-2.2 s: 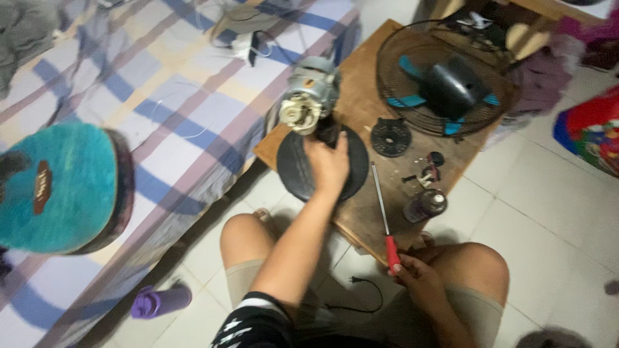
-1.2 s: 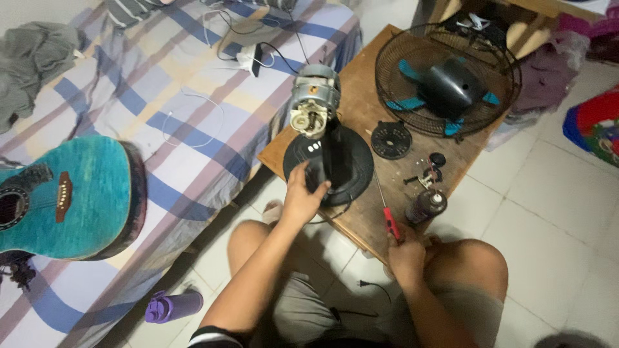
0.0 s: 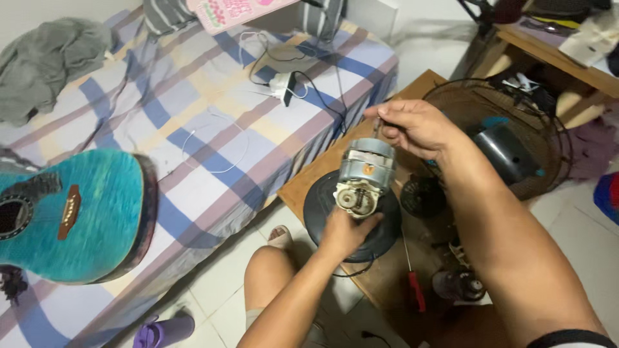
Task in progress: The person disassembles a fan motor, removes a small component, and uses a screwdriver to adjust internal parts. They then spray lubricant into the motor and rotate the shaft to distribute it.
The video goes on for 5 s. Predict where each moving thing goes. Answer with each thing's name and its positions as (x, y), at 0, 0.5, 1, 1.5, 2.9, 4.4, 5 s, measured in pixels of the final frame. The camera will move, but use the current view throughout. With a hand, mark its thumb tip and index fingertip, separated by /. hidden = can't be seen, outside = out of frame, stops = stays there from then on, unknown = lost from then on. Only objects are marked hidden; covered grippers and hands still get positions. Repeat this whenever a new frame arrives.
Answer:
right hand: (385, 108)/(370, 114) (385, 102)/(376, 118) (387, 110)/(376, 119) (388, 107)/(379, 120) (376, 109)/(388, 122) (389, 104)/(382, 114) (384, 106)/(385, 119)

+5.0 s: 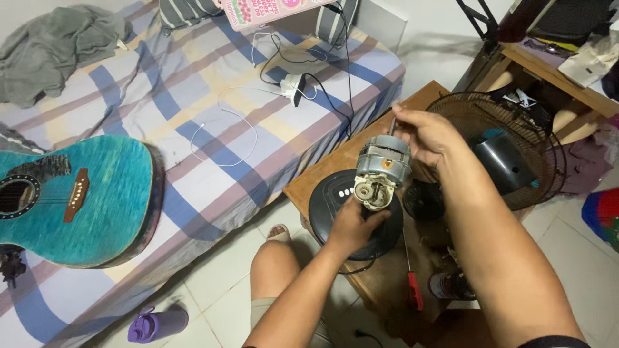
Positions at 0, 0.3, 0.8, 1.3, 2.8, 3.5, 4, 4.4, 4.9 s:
table fan body with exposed motor and black base: (373, 190) (372, 191) (371, 189) (373, 188) (401, 187) stops
cream plastic gearbox cover: (454, 254) (454, 254) (454, 254) (454, 254) (454, 254) (461, 257) (458, 254) (462, 254) (527, 235)
left hand: (388, 213)/(376, 189) (387, 214)/(377, 189) (387, 212)/(376, 189) (389, 211)/(378, 184) (455, 255)/(453, 241) (471, 246)/(469, 237) (464, 249)/(461, 242) (468, 241)/(471, 234) (450, 272)/(449, 248)
right hand: (398, 105)/(397, 118) (393, 109)/(392, 119) (421, 99)/(394, 111) (399, 108)/(392, 113) (503, 257)/(504, 251) (490, 266)/(494, 258) (487, 261)/(491, 255) (488, 265)/(490, 259) (551, 249)/(559, 241)

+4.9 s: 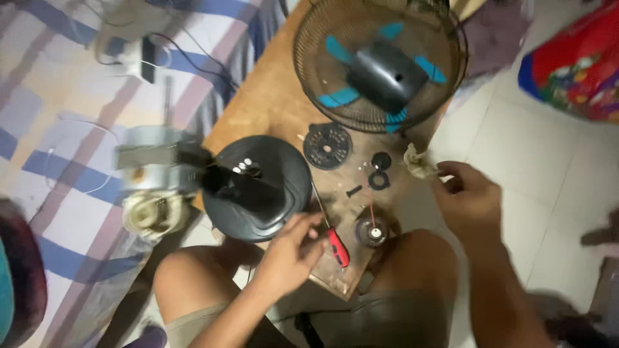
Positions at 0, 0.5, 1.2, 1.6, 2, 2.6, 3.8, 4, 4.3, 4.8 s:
cream plastic gearbox cover: (419, 162) (289, 214) (187, 182) (192, 185) (196, 182) (198, 183) (200, 185) (195, 185) stops
left hand: (323, 246)/(321, 217) outside/(81, 323) (80, 228)/(74, 199) (99, 229)/(95, 194) (111, 235)/(97, 195) (118, 231)/(106, 193) (123, 234)/(108, 196) (116, 237)/(100, 194) (115, 232)/(98, 194) (110, 238)/(86, 198)
right hand: (430, 181)/(439, 168) (293, 251)/(273, 210) (166, 208)/(147, 175) (167, 211)/(147, 183) (177, 206)/(156, 179) (177, 209)/(155, 184) (183, 222)/(159, 185) (176, 227)/(155, 188) (171, 224)/(153, 187) (186, 210)/(171, 185)

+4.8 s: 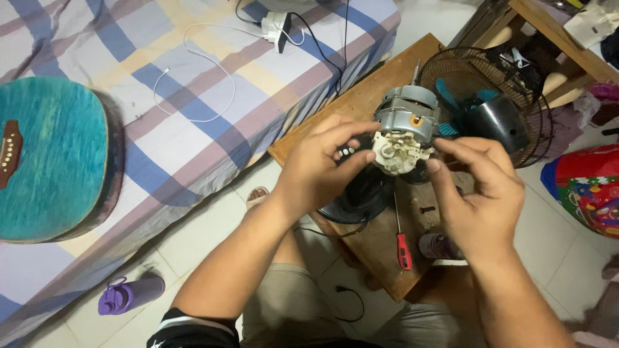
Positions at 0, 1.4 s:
right hand: (428, 164)/(440, 142) (403, 179)/(430, 147)

